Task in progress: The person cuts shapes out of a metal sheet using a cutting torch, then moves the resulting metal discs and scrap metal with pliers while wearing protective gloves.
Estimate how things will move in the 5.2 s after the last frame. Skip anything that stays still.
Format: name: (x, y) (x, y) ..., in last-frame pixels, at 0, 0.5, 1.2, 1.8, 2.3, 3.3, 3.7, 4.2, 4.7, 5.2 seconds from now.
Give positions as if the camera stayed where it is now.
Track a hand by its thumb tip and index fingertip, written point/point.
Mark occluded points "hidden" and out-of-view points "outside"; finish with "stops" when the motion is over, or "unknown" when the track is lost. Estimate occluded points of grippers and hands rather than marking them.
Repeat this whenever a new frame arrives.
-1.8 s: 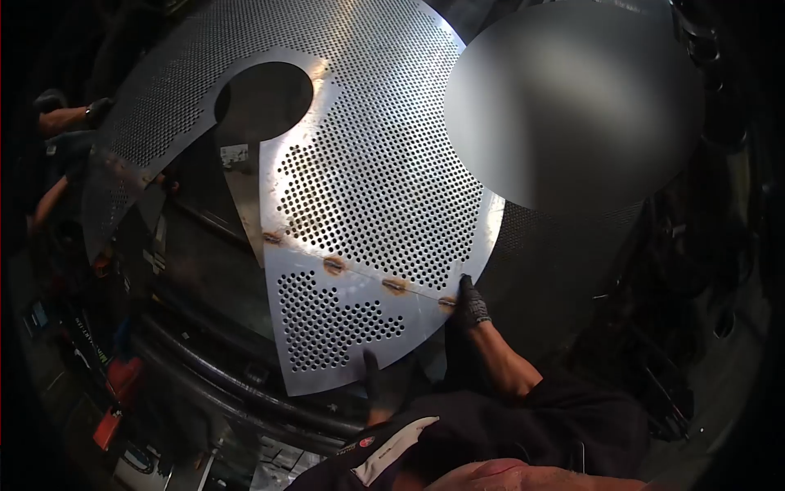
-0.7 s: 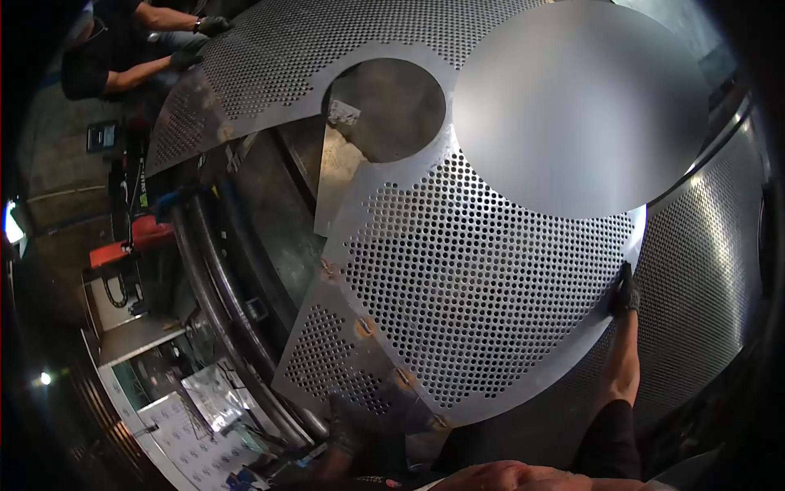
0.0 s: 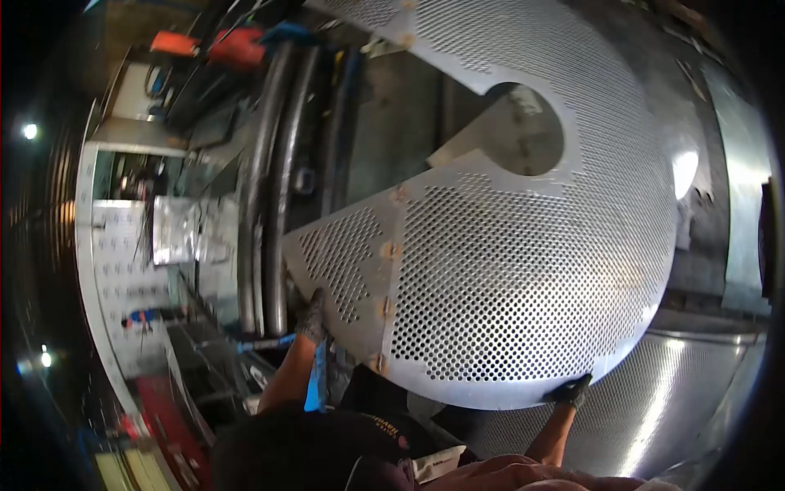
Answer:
large perforated metal disc with keyhole cutout: (540, 233) (547, 231) (555, 229) (553, 197) (527, 198) (292, 182) (297, 172) (305, 170) (291, 175) (300, 188)
left hand: (320, 290)/(319, 286) (313, 294)/(322, 287) (330, 307)/(350, 302) (369, 344)/(370, 331) (330, 321)/(339, 320) (228, 278)/(238, 284) (228, 267)/(236, 270) (231, 257)/(228, 266) (235, 236)/(235, 243) (237, 241)/(237, 244)
right hand: (590, 376)/(581, 367) (578, 377)/(566, 367) (586, 374)/(573, 363) (645, 305)/(638, 305) (651, 364)/(642, 353) (411, 282)/(392, 280) (382, 231)/(377, 241) (384, 225)/(376, 228) (371, 178)/(366, 191) (385, 180)/(384, 191)

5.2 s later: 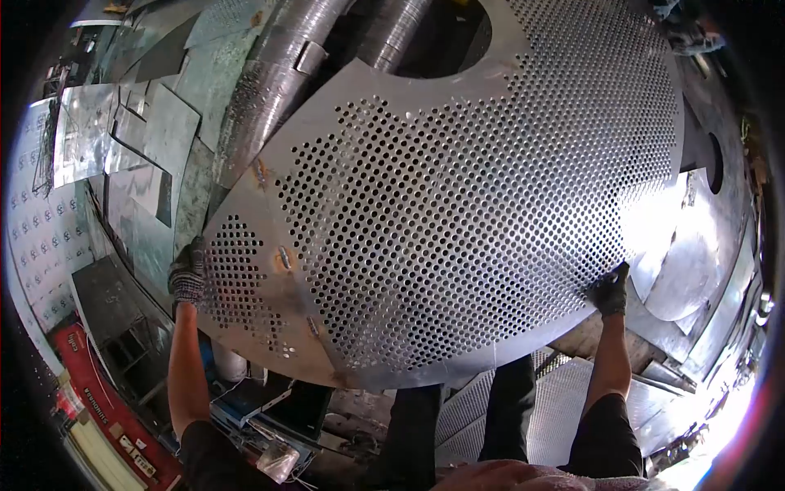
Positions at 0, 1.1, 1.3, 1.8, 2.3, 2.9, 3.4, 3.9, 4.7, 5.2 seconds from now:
large perforated metal disc with keyhole cutout: (460, 178) (470, 155) (469, 140) (498, 142) (471, 129) (450, 101) (442, 110) (448, 122) (449, 146) (430, 160)
left hand: (198, 248)/(194, 246) (303, 350)/(302, 346) (305, 344)/(320, 335) (367, 372)/(381, 353) (329, 332)/(346, 334) (311, 325)/(323, 322) (275, 284)/(260, 292) (287, 295)/(281, 289) (314, 342)/(307, 332) (293, 342)/(287, 330)
right hand: (626, 263)/(613, 275) (610, 241)/(600, 258) (548, 302)/(527, 311) (592, 296)/(569, 303) (527, 313)/(534, 301) (550, 264)/(544, 271) (588, 141)/(583, 153) (610, 148)/(584, 146) (608, 145)/(579, 155) (595, 149)/(582, 163)

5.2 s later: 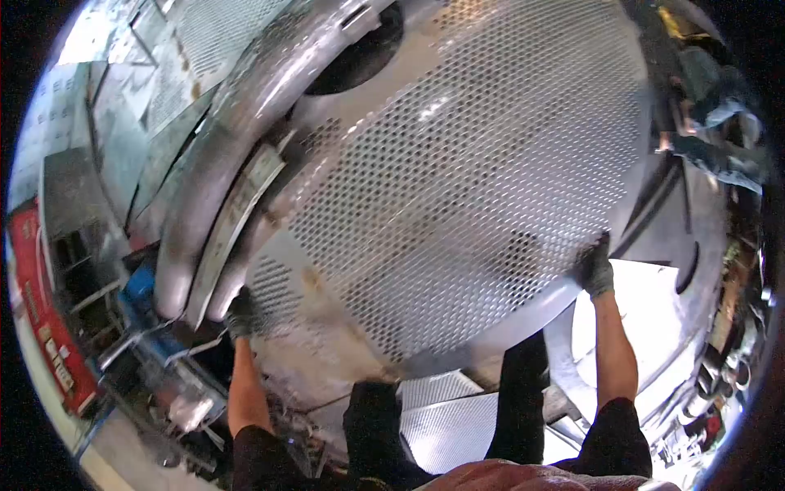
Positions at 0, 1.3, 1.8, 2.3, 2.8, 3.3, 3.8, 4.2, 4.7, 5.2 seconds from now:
large perforated metal disc with keyhole cutout: (448, 172) (444, 158) (368, 152) (357, 181) stops
long steel crank bar: (96, 368) (96, 368) (96, 368) (96, 368) (96, 368) (110, 374) (106, 359) (106, 339) (95, 369) (89, 327)
left hand: (247, 302)/(244, 288) (272, 297)/(252, 292) (301, 363)/(278, 351) (243, 429)/(247, 418) (181, 458)/(183, 451) (164, 436)/(166, 425) (134, 400)/(129, 398) (108, 381)/(114, 372) (89, 349)/(90, 345) (92, 356)/(85, 342)
right hand: (606, 235)/(590, 241) (590, 246)/(582, 238) (547, 327)/(545, 319) (380, 474)/(401, 462) outside/(380, 475) (338, 468)/(361, 464) (85, 397)/(67, 379) (87, 375)/(78, 356) (140, 430)/(136, 412) (58, 324)/(58, 304)

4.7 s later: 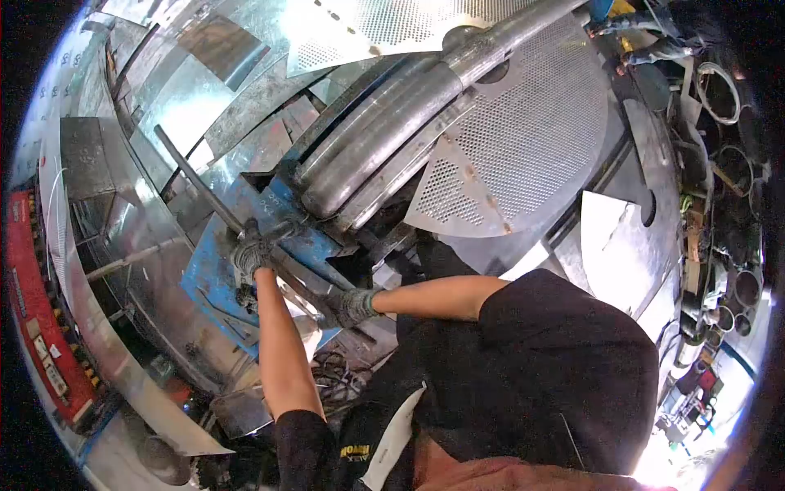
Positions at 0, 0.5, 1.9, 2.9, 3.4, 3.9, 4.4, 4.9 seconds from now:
long steel crank bar: (258, 245) (250, 198) (262, 238) (258, 234) (271, 168) (305, 202) (261, 275) (292, 175)
left hand: (251, 220)/(235, 227) (268, 221)/(248, 210) (264, 233)/(243, 227) (257, 201)/(228, 199) (269, 219)/(251, 200) (278, 276)/(245, 265) (371, 349)/(364, 343) unknown
right hand: (328, 321)/(315, 302) (223, 167)/(232, 146) (305, 269)/(310, 257) (309, 340)/(303, 319) (227, 195)/(228, 174) (358, 234)/(340, 224) (291, 366)/(278, 355) unknown

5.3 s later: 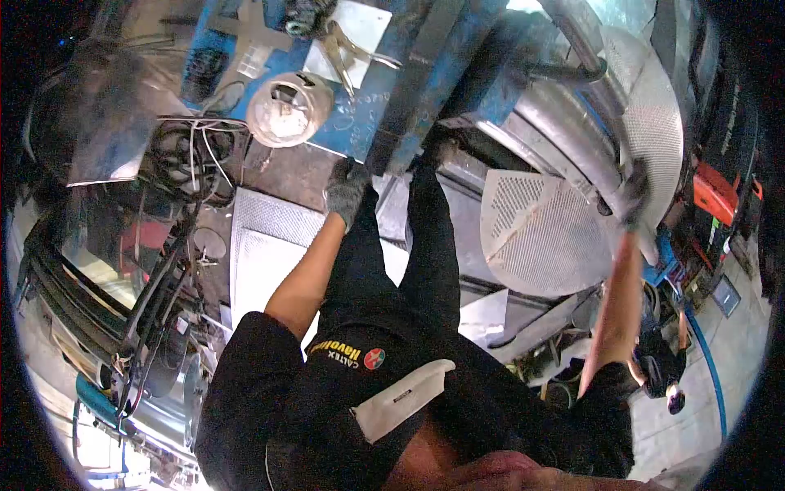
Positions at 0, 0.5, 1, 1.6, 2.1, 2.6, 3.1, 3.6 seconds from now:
long steel crank bar: (601, 80) (567, 92) (580, 95) (593, 98) (590, 79) (588, 69) (573, 76) (591, 89)
left hand: (363, 170)/(353, 161) (280, 120)/(238, 104) unknown
right hand: (623, 169)/(639, 153) (405, 145)/(413, 96) unknown

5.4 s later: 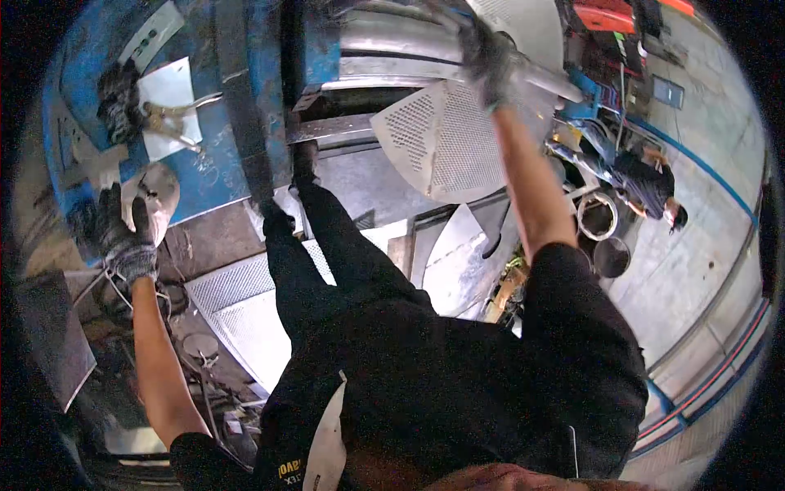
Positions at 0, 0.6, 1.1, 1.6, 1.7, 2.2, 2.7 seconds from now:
long steel crank bar: (442, 12) (369, 33) outside (348, 2) (426, 3) outside outside
right hand: (456, 40)/(473, 20) (321, 123)/(315, 101) (232, 27)/outside outside (466, 48)/(471, 27) (165, 30)/(173, 9) outside

